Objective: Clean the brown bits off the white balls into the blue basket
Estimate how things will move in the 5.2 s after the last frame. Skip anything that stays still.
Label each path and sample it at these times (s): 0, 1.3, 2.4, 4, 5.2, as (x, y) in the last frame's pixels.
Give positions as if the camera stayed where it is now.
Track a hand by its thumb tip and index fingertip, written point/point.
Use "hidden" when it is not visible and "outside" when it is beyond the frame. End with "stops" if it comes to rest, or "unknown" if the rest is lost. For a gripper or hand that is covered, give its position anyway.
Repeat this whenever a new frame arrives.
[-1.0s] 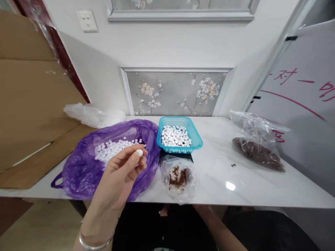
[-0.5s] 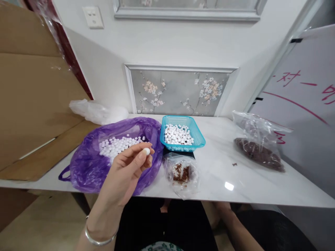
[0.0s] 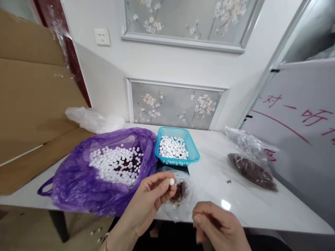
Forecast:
left hand: (168, 181)/(169, 178) (170, 187)/(169, 186) (174, 189)/(171, 182) unknown

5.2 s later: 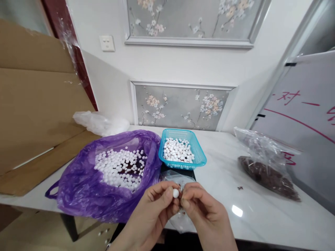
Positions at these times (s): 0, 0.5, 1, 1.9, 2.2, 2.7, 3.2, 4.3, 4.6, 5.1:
small white ball: (175, 193) (176, 194) (176, 198) (172, 194) (157, 178) (166, 139) hidden hidden hidden hidden
small white ball: hidden hidden hidden hidden hidden hidden hidden (166, 191) (173, 200) (174, 203)
left hand: (171, 189)/(173, 189) (172, 192)/(172, 192) (171, 196)/(170, 194) (170, 198)/(169, 189) (158, 181)/(157, 174) (165, 140)/(164, 137) (145, 153)/(145, 150) (164, 193)/(163, 188) (169, 201)/(170, 198) (172, 203)/(173, 201)
right hand: (178, 198)/(178, 205) (177, 199)/(177, 203) (174, 200)/(177, 204) (187, 195)/(186, 196) (185, 197)/(182, 202) (167, 196)/(158, 189) (167, 199)/(157, 195) (179, 200)/(175, 203) (177, 203)/(176, 205) (176, 206)/(178, 212)

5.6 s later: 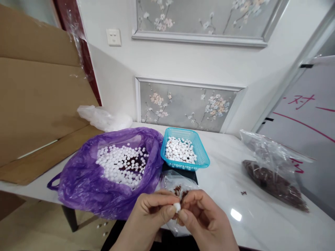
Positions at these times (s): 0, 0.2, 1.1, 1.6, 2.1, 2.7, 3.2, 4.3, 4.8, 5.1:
small white ball: (177, 207) (176, 204) (151, 157) hidden hidden hidden hidden hidden hidden hidden
small white ball: hidden hidden hidden hidden hidden (165, 187) (177, 197) (177, 199) (173, 193) (168, 191)
left hand: (175, 207)/(178, 212) (175, 206)/(177, 209) (152, 158)/(151, 153) (158, 148)/(160, 142) (126, 163)/(125, 159) (163, 188)/(165, 183) (173, 200)/(175, 194) (168, 203)/(178, 200) (171, 202)/(171, 191) (165, 196)/(164, 188)
right hand: (176, 206)/(179, 209) (173, 203)/(178, 205) (174, 202)/(164, 203) (174, 202)/(165, 204) (175, 200)/(164, 202) (178, 197)/(178, 198) (182, 202)/(178, 209) (181, 202)/(176, 208) (188, 196)/(184, 197) (183, 200)/(178, 200)

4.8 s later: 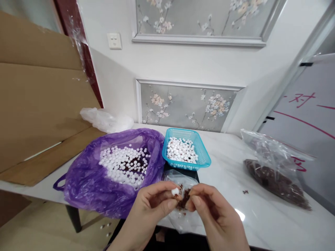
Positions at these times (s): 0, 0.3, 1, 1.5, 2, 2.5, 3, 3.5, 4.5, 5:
small white ball: (175, 192) (170, 189) (166, 164) hidden hidden hidden hidden hidden hidden hidden
small white ball: hidden hidden hidden hidden hidden (153, 166) (176, 194) (177, 196) (175, 198) (168, 191)
left hand: (173, 200)/(173, 189) (168, 194)/(167, 187) (164, 167)/(163, 162) (179, 142)/(178, 139) (138, 159)/(138, 154) (150, 168)/(151, 163) (172, 192)/(173, 189) (173, 196)/(173, 195) (172, 196)/(172, 196) (166, 195)/(165, 187)
right hand: (189, 194)/(186, 195) (185, 198)/(180, 198) (179, 199)/(167, 198) (178, 205)/(165, 204) (173, 199)/(166, 204) (181, 195)/(171, 189) (181, 203)/(178, 205) (181, 204)/(178, 209) (178, 203)/(175, 204) (200, 197)/(192, 191)

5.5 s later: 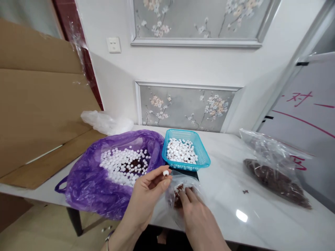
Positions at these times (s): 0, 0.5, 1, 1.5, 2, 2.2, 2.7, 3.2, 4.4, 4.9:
small white ball: hidden hidden hidden hidden (166, 190) (172, 194) (174, 196) (175, 197) (178, 194) (171, 191)
right hand: (184, 205)/(173, 191) (178, 198)/(167, 201) (174, 194)/(170, 199) (183, 196)/(178, 199) (184, 201)/(185, 203) (179, 206)/(180, 210) (181, 204)/(179, 210) (179, 204)/(176, 212) (185, 194)/(187, 195) (191, 197)/(190, 205)

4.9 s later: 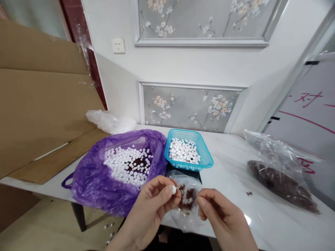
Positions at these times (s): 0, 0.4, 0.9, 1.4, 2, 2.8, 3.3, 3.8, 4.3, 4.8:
small white ball: hidden hidden hidden hidden (180, 193) (182, 199) (181, 202) (183, 205) (178, 198) (169, 157)
left hand: (170, 186)/(167, 188) (170, 142)/(168, 137) (133, 172)/(136, 173) (137, 167)/(138, 167) (175, 194)/(177, 190) (177, 197)/(178, 196) (176, 201)/(174, 199) (180, 205)/(179, 205) (173, 194)/(174, 193) (165, 158)/(165, 154)
right hand: (194, 196)/(192, 204) (177, 203)/(168, 204) (180, 198)/(172, 203) (181, 198)/(181, 201) (187, 200)/(184, 197) (179, 204)/(183, 208) (179, 206)/(185, 208) (178, 206)/(185, 209) (187, 200)/(188, 202) (195, 199)/(186, 195)

